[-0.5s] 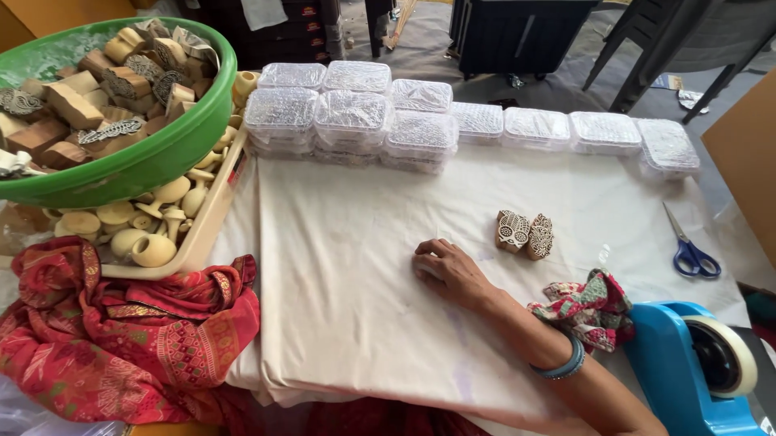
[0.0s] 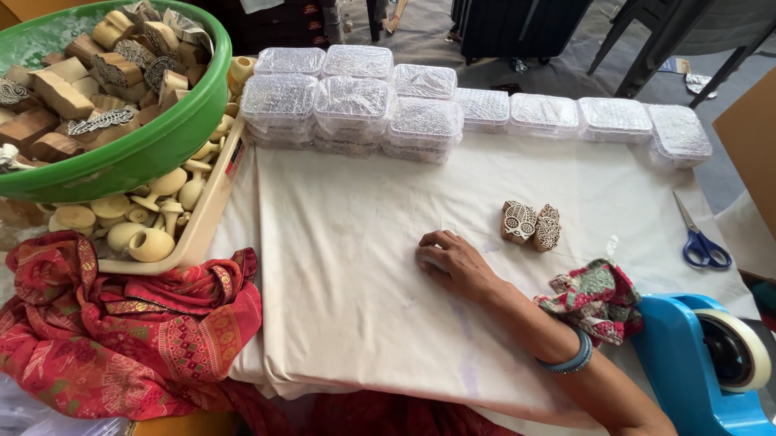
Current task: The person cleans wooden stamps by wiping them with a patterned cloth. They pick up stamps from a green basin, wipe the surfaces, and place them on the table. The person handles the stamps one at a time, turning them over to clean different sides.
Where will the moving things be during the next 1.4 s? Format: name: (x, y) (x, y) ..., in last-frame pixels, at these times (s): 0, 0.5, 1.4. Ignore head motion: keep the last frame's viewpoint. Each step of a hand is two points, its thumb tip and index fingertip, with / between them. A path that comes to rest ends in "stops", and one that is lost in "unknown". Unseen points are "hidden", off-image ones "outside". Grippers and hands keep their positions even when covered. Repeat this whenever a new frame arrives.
right hand: (424, 267)/(419, 257) (424, 267)/(419, 258) (497, 205)/(497, 193)

